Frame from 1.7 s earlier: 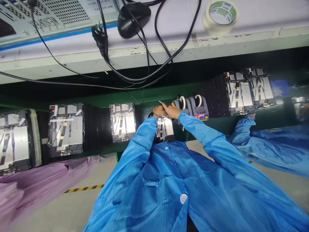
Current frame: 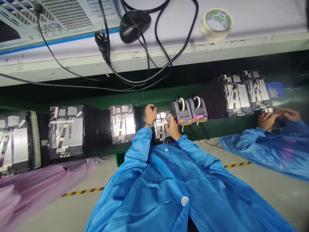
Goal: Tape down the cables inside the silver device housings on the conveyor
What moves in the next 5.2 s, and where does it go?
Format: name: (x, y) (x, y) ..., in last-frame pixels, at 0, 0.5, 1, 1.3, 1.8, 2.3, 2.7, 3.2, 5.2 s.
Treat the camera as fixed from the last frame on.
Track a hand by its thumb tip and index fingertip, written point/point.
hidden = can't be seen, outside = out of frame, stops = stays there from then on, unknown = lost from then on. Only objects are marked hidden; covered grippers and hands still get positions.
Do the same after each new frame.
short white tape strip: (168, 113) (153, 111) (148, 112) (152, 112) (154, 123) (154, 122) (153, 121) (154, 120) hidden
left hand: (155, 110)/(154, 107) (151, 122)/(150, 120) (152, 120)/(152, 119) (153, 119)/(152, 119) (153, 120)/(149, 115) (153, 120)/(152, 115) (154, 119)/(155, 118) (154, 119)/(155, 118) (157, 136)/(150, 128)
right hand: (167, 124)/(168, 112) (158, 119)/(154, 111) (156, 118)/(149, 112) (157, 119)/(153, 112) (156, 126)/(154, 121) (157, 123)/(155, 120) (157, 122)/(155, 120) (158, 125)/(156, 123) (166, 137)/(170, 125)

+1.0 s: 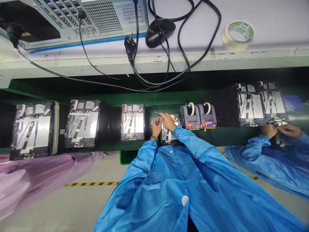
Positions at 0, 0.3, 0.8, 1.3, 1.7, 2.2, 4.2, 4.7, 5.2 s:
silver device housing with black frame: (170, 129) (170, 129) (170, 129) (170, 129) (170, 129) (170, 129) (166, 129) (131, 122) (130, 124)
short white tape strip: (158, 113) (162, 113) (163, 125) (163, 123) (162, 122) (163, 121) hidden hidden hidden
left hand: (161, 121)/(160, 121) (162, 120)/(160, 121) (161, 121)/(158, 116) (161, 121)/(161, 117) (162, 120)/(164, 119) (162, 120)/(164, 119) (165, 137)/(159, 129) (125, 128)/(120, 123) (125, 128)/(120, 123)
right hand: (165, 120)/(159, 113) (166, 120)/(162, 113) (165, 127)/(163, 123) (166, 125)/(163, 122) (166, 123)/(163, 122) (167, 127)/(164, 125) (174, 140)/(178, 128) (140, 137)/(145, 121) (137, 138)/(143, 123)

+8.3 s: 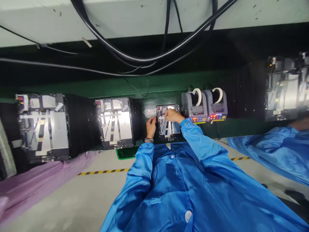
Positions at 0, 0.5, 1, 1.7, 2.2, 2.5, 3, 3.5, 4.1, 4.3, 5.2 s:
left hand: (155, 118)/(156, 118) (156, 118)/(157, 118) (157, 117)/(157, 118) (160, 118)/(160, 118) (160, 118)/(159, 117) (168, 127)/(167, 119) (175, 134)/(175, 123) (175, 133)/(175, 123) (176, 133)/(174, 123) (176, 133)/(174, 122) (175, 134)/(176, 125)
right hand: (166, 117)/(165, 118) (166, 117)/(165, 118) (166, 117)/(165, 117) (165, 118)/(164, 118) (171, 117)/(170, 118) (172, 116)/(171, 117) (174, 116)/(172, 117) (173, 116)/(171, 116) (173, 116)/(171, 117) (173, 116)/(171, 117) (166, 116)/(172, 116)

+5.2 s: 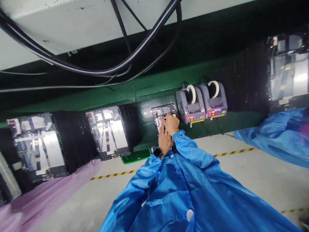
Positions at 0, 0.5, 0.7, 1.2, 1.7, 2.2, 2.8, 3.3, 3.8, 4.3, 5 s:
short white tape strip: hidden hidden (212, 117) (213, 119) (219, 120) (224, 123) (182, 132) (171, 101) (170, 99) (170, 99) (163, 100)
left hand: (174, 135)/(174, 125) (156, 119)/(154, 115) (158, 119)/(155, 115) (164, 118)/(152, 113) (169, 117)/(151, 111) (163, 113)/(150, 107) (172, 114)/(163, 107) (166, 114)/(163, 107) stops
right hand: (162, 118)/(169, 117) (175, 130)/(176, 135) (209, 126)/(207, 127) (214, 120)/(212, 122) (213, 120)/(217, 121) (216, 124)/(222, 126) (175, 144)/(182, 133) (170, 114)/(172, 102) (170, 114)/(170, 99) (172, 112)/(172, 99) (171, 114)/(164, 101)

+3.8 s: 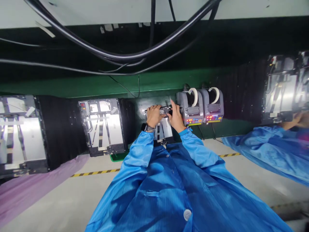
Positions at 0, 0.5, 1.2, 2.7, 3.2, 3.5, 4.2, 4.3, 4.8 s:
short white tape strip: (170, 99) (171, 99) (163, 99) (163, 98) (164, 100) (164, 100) (175, 100) stops
right hand: (169, 114)/(171, 99) (172, 112)/(173, 99) (169, 114)/(165, 101) (168, 115)/(164, 100) (167, 115)/(165, 100) (167, 115)/(164, 100) (168, 114)/(175, 102) stops

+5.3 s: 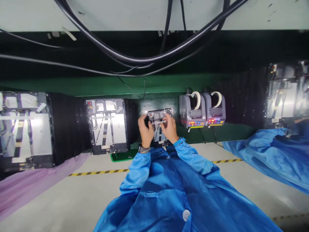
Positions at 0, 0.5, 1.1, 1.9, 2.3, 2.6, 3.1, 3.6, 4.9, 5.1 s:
short white tape strip: (164, 113) (152, 111) (147, 107) (151, 108) (154, 118) (153, 121) (152, 119) (152, 119) (150, 117) (150, 117)
right hand: (163, 123)/(165, 112) (157, 122)/(152, 112) (154, 117)/(148, 109) (156, 119)/(152, 111) (155, 124)/(154, 119) (155, 125)/(151, 120) (155, 123)/(151, 120) (155, 123)/(151, 120) (157, 124)/(151, 118) (158, 126)/(152, 119)

